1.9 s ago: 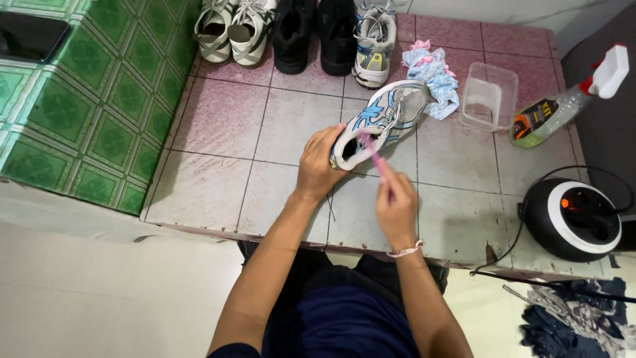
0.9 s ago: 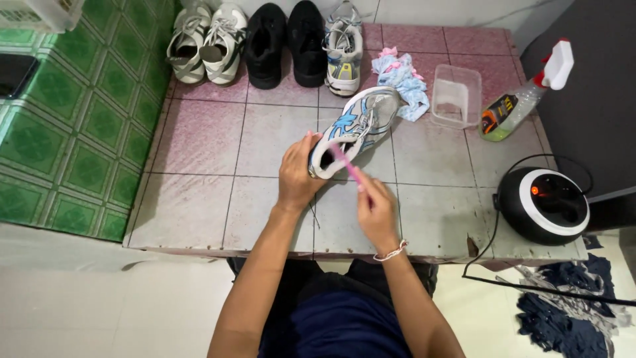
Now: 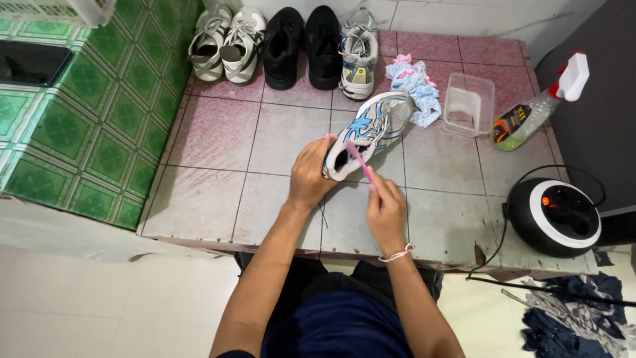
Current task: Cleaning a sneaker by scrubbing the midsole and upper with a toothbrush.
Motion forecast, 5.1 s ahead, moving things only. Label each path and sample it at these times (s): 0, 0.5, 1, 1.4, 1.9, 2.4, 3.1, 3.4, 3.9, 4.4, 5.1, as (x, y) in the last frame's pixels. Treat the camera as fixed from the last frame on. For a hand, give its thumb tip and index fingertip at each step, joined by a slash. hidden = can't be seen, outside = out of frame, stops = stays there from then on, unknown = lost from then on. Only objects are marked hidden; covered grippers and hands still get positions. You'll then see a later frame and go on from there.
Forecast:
pink toothbrush: (363, 166) (369, 166) (370, 168) (358, 173) (357, 175) (369, 170) (371, 170) (363, 177) (355, 177) (370, 173) (473, 126)
left hand: (353, 165)/(330, 133) (352, 164)/(333, 136) (350, 168)/(338, 147) (352, 168)/(334, 153) (353, 167)/(334, 153) (352, 168)/(334, 153) (352, 167)/(337, 154) (352, 167)/(337, 153) (354, 169)/(336, 153) (351, 166)/(337, 153) (352, 173)/(344, 158)
right hand: (372, 187)/(367, 169) (375, 188)/(371, 169) (375, 188)/(372, 170) (367, 191)/(361, 174) (367, 192)/(360, 174) (375, 190)/(372, 172) (376, 189)/(373, 171) (370, 194)/(365, 176) (365, 196)/(359, 179) (375, 191)/(371, 173) (465, 149)/(475, 125)

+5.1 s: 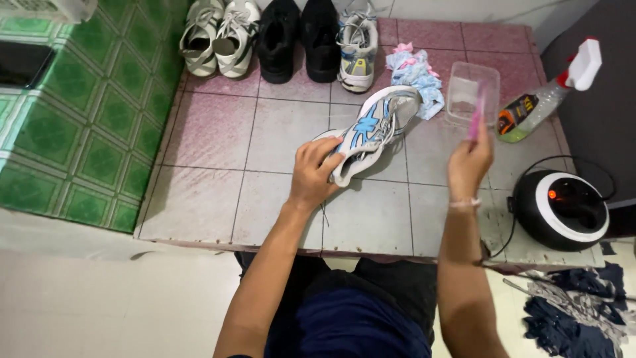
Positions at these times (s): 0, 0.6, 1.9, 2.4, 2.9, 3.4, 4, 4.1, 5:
pink toothbrush: (477, 116) (459, 121) (390, 162) (419, 146) (438, 142) (419, 145) (392, 165) (410, 153) (399, 155)
left hand: (353, 168)/(344, 154) (356, 163)/(363, 159) (339, 166)/(324, 154) (335, 169)/(324, 155) stops
right hand: (469, 140)/(480, 115) (458, 140)/(459, 124) (400, 175)/(392, 170) (426, 160)/(424, 148) (438, 160)/(438, 148) (424, 161)/(423, 147) (398, 176)/(394, 166) (415, 165)/(411, 155) (405, 171)/(405, 165)

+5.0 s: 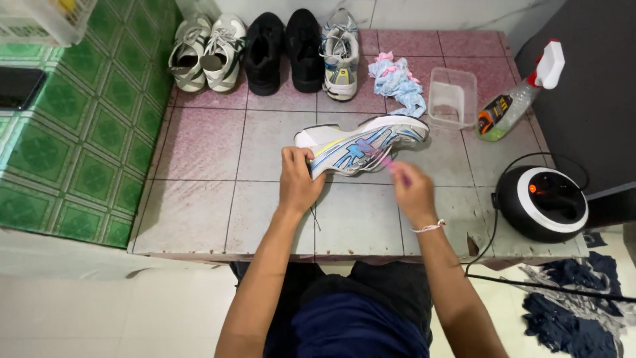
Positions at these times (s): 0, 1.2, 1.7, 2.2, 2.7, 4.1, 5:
pink toothbrush: (384, 159) (396, 159) (422, 149) (432, 146) (417, 152) (385, 163) (362, 185)
left hand: (322, 173)/(309, 159) (322, 174)/(309, 158) (322, 173)/(310, 159) (322, 174)/(311, 159) (321, 174)/(311, 160) (328, 167)/(325, 168) (314, 161)/(309, 153)
right hand: (391, 173)/(389, 168) (402, 171)/(402, 166) (418, 162)/(418, 157) (424, 163)/(425, 156) (417, 165)/(413, 159) (393, 175)/(392, 167) (375, 192)/(372, 186)

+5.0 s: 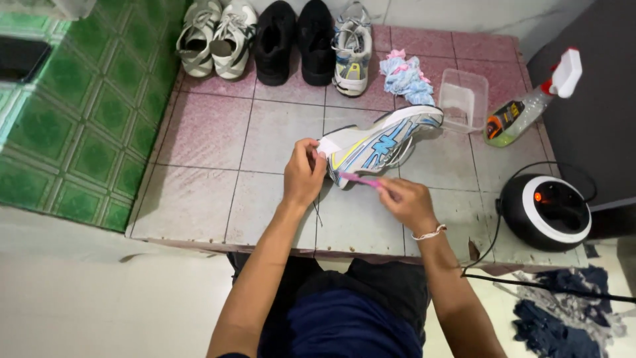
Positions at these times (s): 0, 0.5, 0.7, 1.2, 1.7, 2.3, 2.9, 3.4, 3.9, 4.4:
pink toothbrush: (367, 182) (374, 176) (386, 171) (391, 167) (385, 172) (391, 160) (367, 175) (366, 178) stops
left hand: (321, 155)/(315, 147) (322, 155)/(317, 146) (322, 156)/(318, 147) (321, 155)/(317, 146) (333, 154)/(302, 131) (353, 178)/(325, 136) (353, 183)/(330, 138) (359, 193)/(332, 136) stops
right hand: (379, 190)/(377, 184) (382, 186)/(382, 177) (391, 180)/(391, 172) (393, 178)/(394, 170) (393, 181)/(390, 174) (397, 170)/(399, 163) (377, 186)/(378, 180) stops

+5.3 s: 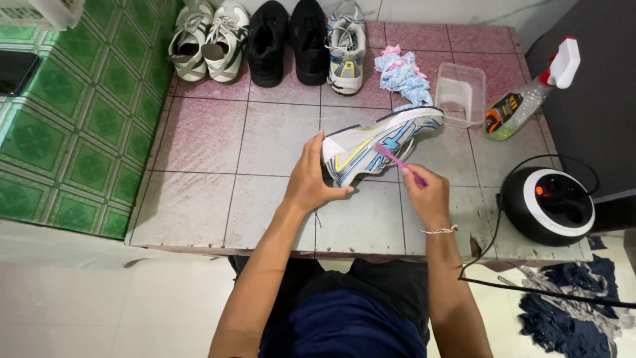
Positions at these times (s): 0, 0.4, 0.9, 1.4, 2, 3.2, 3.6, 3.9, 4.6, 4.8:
white and silver sneaker with blue logo: (379, 144) (377, 142) (376, 142) (377, 141) (377, 142) (371, 143) (368, 140) stops
pink toothbrush: (399, 163) (385, 174) (385, 173) (388, 166) (383, 175) (413, 154) (406, 155) (415, 150) (388, 169) (383, 172)
left hand: (353, 191)/(321, 132) (353, 191)/(317, 132) (353, 191)/(317, 132) (353, 190)/(317, 132) (353, 191)/(318, 133) (343, 186)/(323, 131) (343, 184)/(317, 127) (331, 182)/(300, 126) (327, 177)/(295, 125) (325, 178)/(298, 126)
right hand: (402, 175)/(401, 170) (388, 184)/(389, 178) (388, 182)/(388, 177) (391, 175)/(393, 171) (385, 184)/(386, 178) (412, 165)/(412, 162) (408, 169)/(407, 164) (415, 163)/(415, 158) (393, 178)/(392, 174) (386, 180)/(386, 175)

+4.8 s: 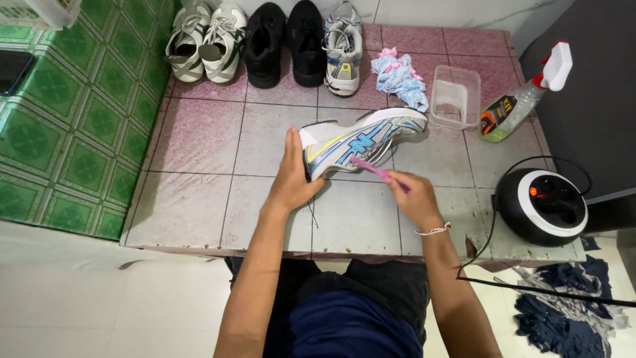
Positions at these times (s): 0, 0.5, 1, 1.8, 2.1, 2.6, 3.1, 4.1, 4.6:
white and silver sneaker with blue logo: (361, 141) (368, 146) (368, 145) (368, 145) (369, 147) (369, 147) (368, 147) (372, 153) (369, 152)
pink toothbrush: (380, 173) (384, 171) (388, 170) (387, 168) (392, 166) (395, 163) (421, 152) (424, 150) (407, 151)
left hand: (322, 179)/(295, 127) (329, 170)/(300, 129) (331, 167)/(299, 130) (332, 170)/(299, 130) (332, 171)/(301, 129) (332, 171)/(300, 129) (331, 170)/(299, 129) (334, 185)/(305, 129) (346, 176)/(336, 152)
right hand: (383, 182)/(383, 177) (387, 179)/(388, 174) (388, 180)/(389, 174) (387, 178)/(389, 172) (393, 175)/(395, 170) (396, 174)/(398, 170) (417, 165)/(419, 163) (422, 162)/(421, 158) (409, 163)/(411, 158)

